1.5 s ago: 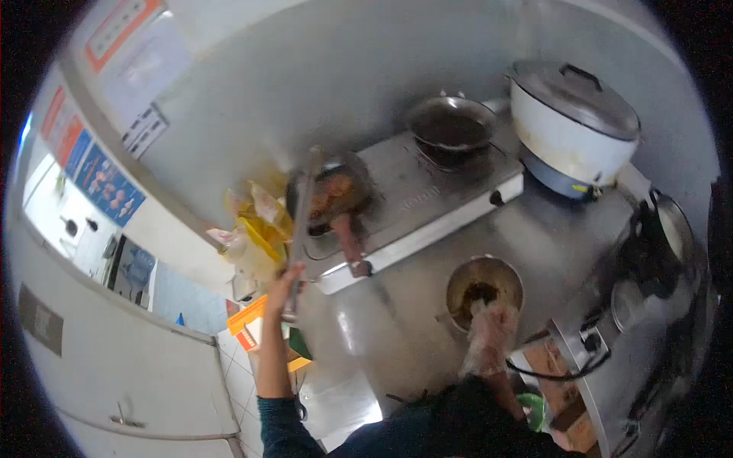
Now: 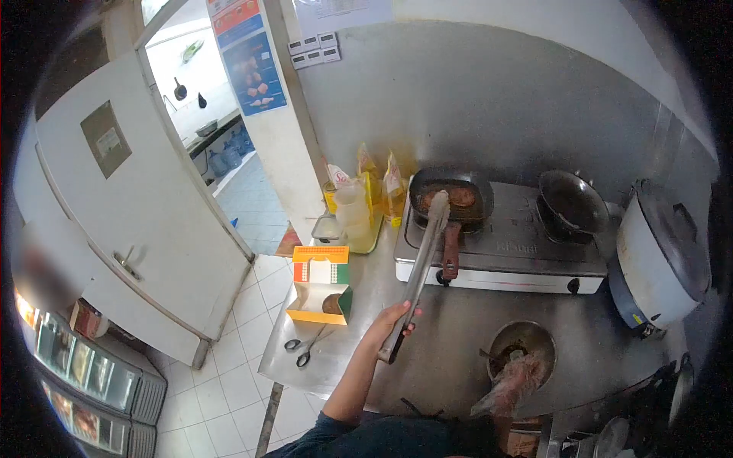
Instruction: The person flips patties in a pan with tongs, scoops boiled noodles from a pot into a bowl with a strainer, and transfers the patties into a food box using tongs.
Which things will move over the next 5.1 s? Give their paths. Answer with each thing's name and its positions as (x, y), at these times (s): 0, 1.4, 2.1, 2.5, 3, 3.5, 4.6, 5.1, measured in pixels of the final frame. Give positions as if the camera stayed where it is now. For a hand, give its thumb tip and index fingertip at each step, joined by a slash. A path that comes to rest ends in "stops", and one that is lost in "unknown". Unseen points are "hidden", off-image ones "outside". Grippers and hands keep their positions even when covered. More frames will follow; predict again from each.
long metal tongs: (420, 273) (428, 262) (408, 253) stops
left hand: (406, 302)/(417, 305) (389, 292)/(434, 307) (380, 284)/(419, 298) (372, 281)/(410, 297) stops
right hand: (522, 362)/(526, 360) (523, 346)/(525, 342) (509, 328)/(508, 330) (492, 328)/(491, 332) (488, 338)/(485, 341) (485, 340)/(481, 343) (488, 337)/(486, 336) (494, 342)/(492, 341)

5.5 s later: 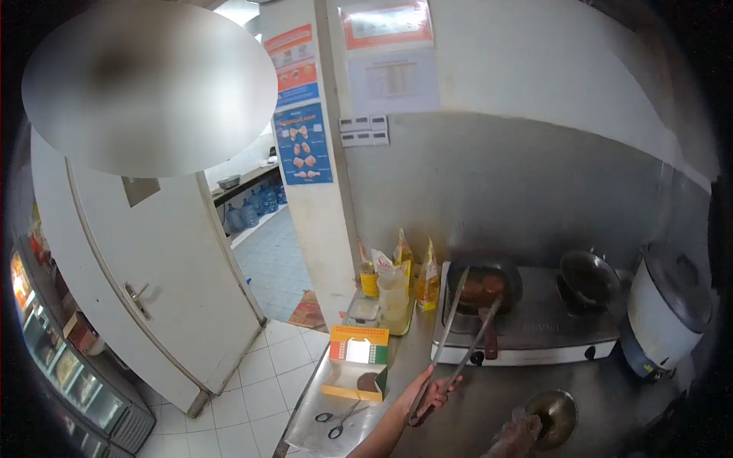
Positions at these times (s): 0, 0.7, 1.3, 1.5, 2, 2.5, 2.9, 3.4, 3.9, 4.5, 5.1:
long metal tongs: (455, 343) (429, 354) (426, 405) (438, 417) (458, 415) (450, 408) stops
left hand: (431, 366)/(458, 378) (424, 389)/(423, 387) (371, 435)/(385, 412) (391, 437)/(400, 413) (420, 432)/(425, 408) (423, 431)/(424, 392) (388, 429)/(379, 397) (326, 436)/(310, 415) outside/(448, 454) outside (620, 450)/(623, 446)
right hand: (528, 407)/(526, 406) (525, 425)/(525, 430) (542, 434)/(545, 437) (556, 447)/(560, 450) outside outside (532, 433)/(544, 436) (462, 414)/(468, 414) outside unknown

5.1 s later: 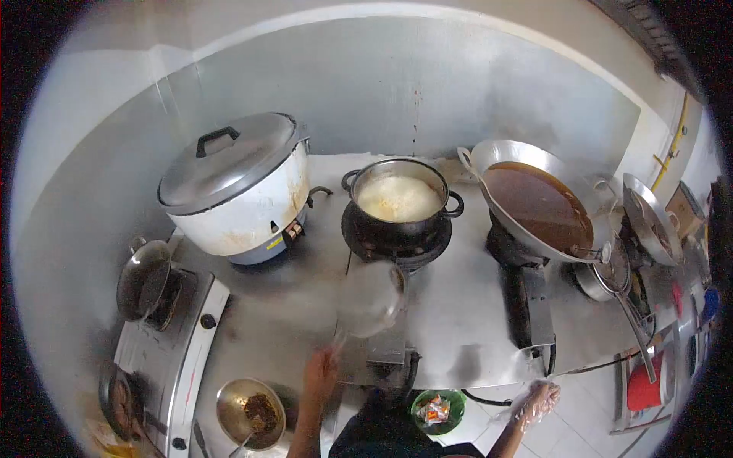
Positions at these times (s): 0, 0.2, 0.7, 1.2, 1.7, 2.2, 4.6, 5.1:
small wire mesh strainer: (370, 300) (337, 202) (388, 180) (403, 202) (398, 190) (403, 170) hidden hidden
left hand: (332, 356)/(331, 346) (307, 277)/(311, 265) (359, 172)/(358, 173) (371, 187)/(369, 194) (357, 180)/(356, 187) (360, 170)/(355, 173) unknown
right hand: (544, 385)/(541, 390) (533, 371)/(530, 377) (532, 373)/(528, 380) (525, 381)/(522, 389) (524, 370)/(523, 374) (526, 375)/(525, 380) unknown

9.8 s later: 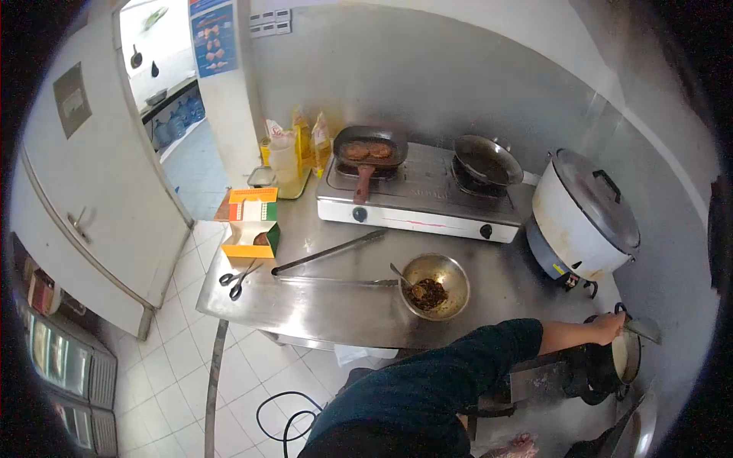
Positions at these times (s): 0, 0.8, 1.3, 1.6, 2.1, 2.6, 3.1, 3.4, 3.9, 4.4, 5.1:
small wire mesh strainer: (641, 330) (644, 336) (645, 331) (645, 334) (653, 337) (633, 349) (642, 339) (646, 329) (637, 338) (645, 334) (642, 339)
left hand: (618, 333)/(619, 323) (620, 337)/(620, 326) (620, 333)/(621, 321) (618, 325)/(617, 325) (639, 314)/(639, 314) (635, 321)/(633, 311) (643, 307)/(641, 298) (639, 306)/(636, 301) (625, 315)/(622, 309) (630, 311)/(628, 307) (631, 316)/(629, 313)
right hand: (533, 434)/(533, 432) (535, 435)/(536, 431) (526, 452)/(519, 450) (520, 451)/(513, 452) outside outside outside outside outside outside outside

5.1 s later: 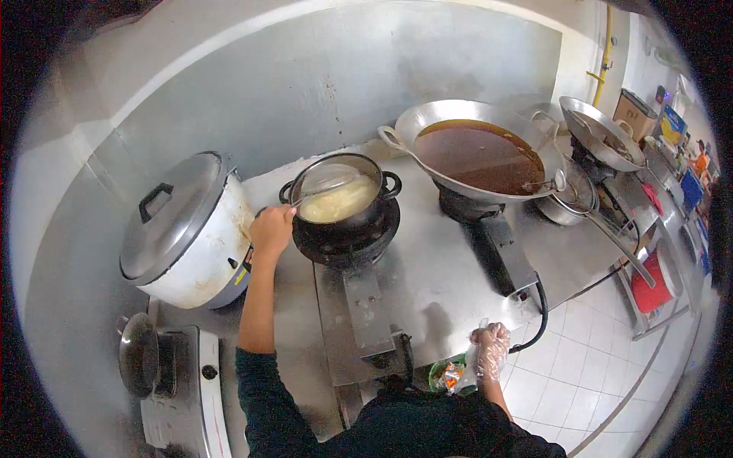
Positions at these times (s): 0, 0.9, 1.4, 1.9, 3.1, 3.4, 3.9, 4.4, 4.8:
small wire mesh strainer: (329, 181) (333, 183) (346, 186) (354, 183) (354, 192) (349, 176) (347, 175) (336, 167) (331, 166)
left hand: (293, 210)/(289, 209) (296, 207)/(290, 206) (301, 191)/(295, 187) (318, 187)/(310, 184) (317, 197)/(310, 196) (304, 198)/(297, 196) (296, 216)/(291, 212) (291, 221)/(284, 215) (291, 222)/(284, 216)
right hand: (483, 332)/(488, 338) (482, 330)/(479, 334) (563, 333)/(561, 338) (627, 454)/(625, 456) (640, 405)/(649, 425) (638, 392)/(649, 406) (623, 349)/(642, 356) (623, 356)/(640, 361) (623, 358)/(639, 363)

